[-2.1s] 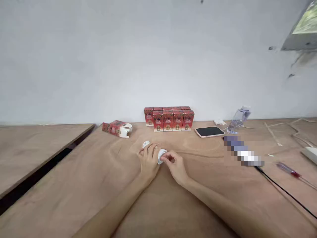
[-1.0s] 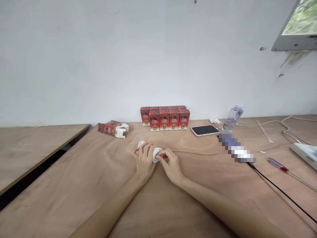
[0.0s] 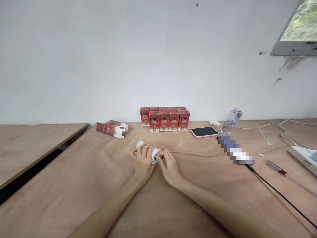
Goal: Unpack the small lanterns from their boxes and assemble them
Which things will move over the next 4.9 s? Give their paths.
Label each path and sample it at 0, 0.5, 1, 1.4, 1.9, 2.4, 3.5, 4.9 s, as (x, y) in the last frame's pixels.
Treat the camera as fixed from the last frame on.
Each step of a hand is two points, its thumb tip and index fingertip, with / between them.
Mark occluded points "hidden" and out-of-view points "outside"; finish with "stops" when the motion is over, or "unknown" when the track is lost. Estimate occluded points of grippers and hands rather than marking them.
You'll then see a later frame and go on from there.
white mini lantern: (148, 151) (148, 151) (142, 147) (146, 143) (139, 141) (143, 138) (147, 139) (147, 139)
left hand: (156, 152)/(155, 149) (156, 152)/(154, 148) (146, 147)/(147, 144) (150, 147)/(154, 146) (142, 143)/(145, 136) (150, 145)/(154, 145) (146, 144)/(140, 134) (140, 138)/(142, 138)
right hand: (158, 157)/(157, 160) (159, 157)/(158, 160) (156, 156)/(156, 160) (159, 156)/(157, 156) (161, 160)/(160, 153) (157, 163)/(155, 149) (154, 179)/(155, 149) (157, 129)/(153, 119)

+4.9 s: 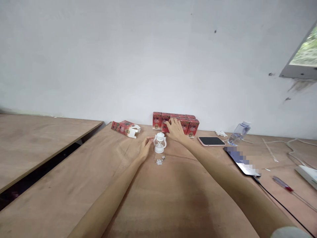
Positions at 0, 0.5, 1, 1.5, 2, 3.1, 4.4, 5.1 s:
red lantern box: (166, 124) (187, 143) (176, 158) (176, 157) (169, 154) (169, 151) (181, 162) (197, 189)
left hand: (152, 140)/(153, 139) (155, 145)/(152, 138) (166, 159)/(164, 147) (164, 158)/(161, 147) (155, 152)/(157, 151) (155, 150)/(157, 150) (172, 175)/(173, 159) (182, 209)/(185, 191)
right hand: (168, 133)/(165, 124) (196, 145)/(198, 139) (191, 157)/(186, 149) (191, 157)/(185, 149) (193, 156)/(188, 148) (188, 159)/(183, 156) (190, 159)/(187, 157) (208, 128)/(208, 129)

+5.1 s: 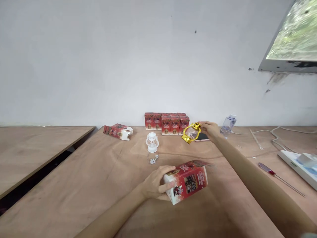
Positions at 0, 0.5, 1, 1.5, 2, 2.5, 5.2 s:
red lantern box: (186, 182) (182, 179) (181, 144) (158, 111) (166, 109) (165, 114) (125, 136)
gold mini lantern: (191, 133) (164, 143) (167, 143) (172, 144) (172, 144) (172, 144) (171, 142)
left hand: (175, 203)/(175, 185) (180, 199)/(171, 174) (176, 155)/(171, 129) (162, 122)/(162, 106) (165, 122)/(163, 108) (162, 123)/(154, 109) (123, 129)/(125, 125)
right hand: (197, 124)/(198, 125) (165, 133)/(165, 135) (170, 125)/(169, 122) (177, 119)/(179, 117) (163, 123)/(174, 121) (166, 127)/(172, 125) (170, 141)/(170, 134)

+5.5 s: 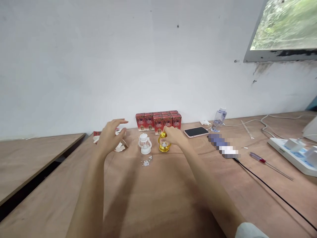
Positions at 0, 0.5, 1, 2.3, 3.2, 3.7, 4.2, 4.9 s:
gold mini lantern: (164, 142) (157, 128) (142, 134) (143, 126) (145, 128) (148, 129) stops
thin wire lantern handle: hidden hidden hidden (163, 120) hidden hidden (166, 124) (170, 126)
left hand: (125, 128)/(128, 124) (160, 138)/(153, 115) (143, 144)/(149, 124) (133, 120)/(138, 124) (137, 125)/(140, 129) (136, 125)/(139, 128) (141, 127)/(144, 127) (140, 125)/(143, 128)
right hand: (162, 140)/(165, 133) (154, 126)/(158, 119) (158, 121)/(155, 121) (165, 106)/(170, 124) unknown

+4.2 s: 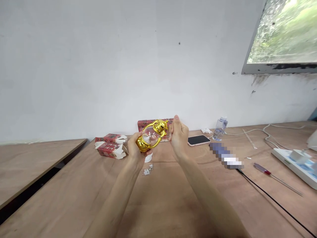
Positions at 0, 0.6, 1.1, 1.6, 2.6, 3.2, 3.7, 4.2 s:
gold mini lantern: (152, 136) (153, 135) (148, 135) (146, 136) (150, 143) (135, 139) (121, 127) (149, 139)
thin wire lantern handle: (169, 132) (172, 135) (169, 127) (164, 137) (169, 132) (165, 154) (162, 164) (160, 166)
small white battery cover: hidden hidden hidden hidden hidden (130, 131) (121, 125) hidden
left hand: (144, 134)/(147, 135) (144, 132)/(146, 136) (140, 131)/(141, 135) (141, 133)/(145, 137) (143, 133)/(143, 140) (138, 135)/(125, 128) (133, 130)/(113, 116) (150, 138)/(151, 132)
right hand: (176, 116)/(174, 133) (172, 117)/(179, 130) (173, 112)/(181, 132) (163, 117)/(172, 133) (167, 116)/(177, 132) (165, 148)/(167, 151) (160, 166)/(160, 159) (154, 138)/(153, 141)

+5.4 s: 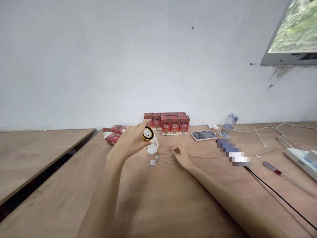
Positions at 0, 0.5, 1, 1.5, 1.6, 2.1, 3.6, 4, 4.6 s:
gold mini lantern: (147, 134) (153, 134) (158, 134) (162, 142) (162, 142) (162, 140) (161, 136) (159, 133) (158, 132)
small white battery cover: (148, 132) (153, 132) (159, 132) hidden hidden hidden (174, 127) (172, 137) (169, 157)
left hand: (151, 140)/(152, 122) (156, 137)/(160, 113) (158, 136)/(167, 115) (159, 142)/(172, 122) (159, 143)/(172, 122) (159, 139)/(170, 121) (164, 137)/(168, 120) (165, 134)/(163, 125) (162, 131)/(166, 124)
right hand: (174, 152)/(173, 151) (160, 136)/(157, 135) (163, 138)/(162, 136) (164, 136)/(161, 136) (164, 135)/(161, 135) (166, 134)/(165, 136) (177, 125)/(177, 127) unknown

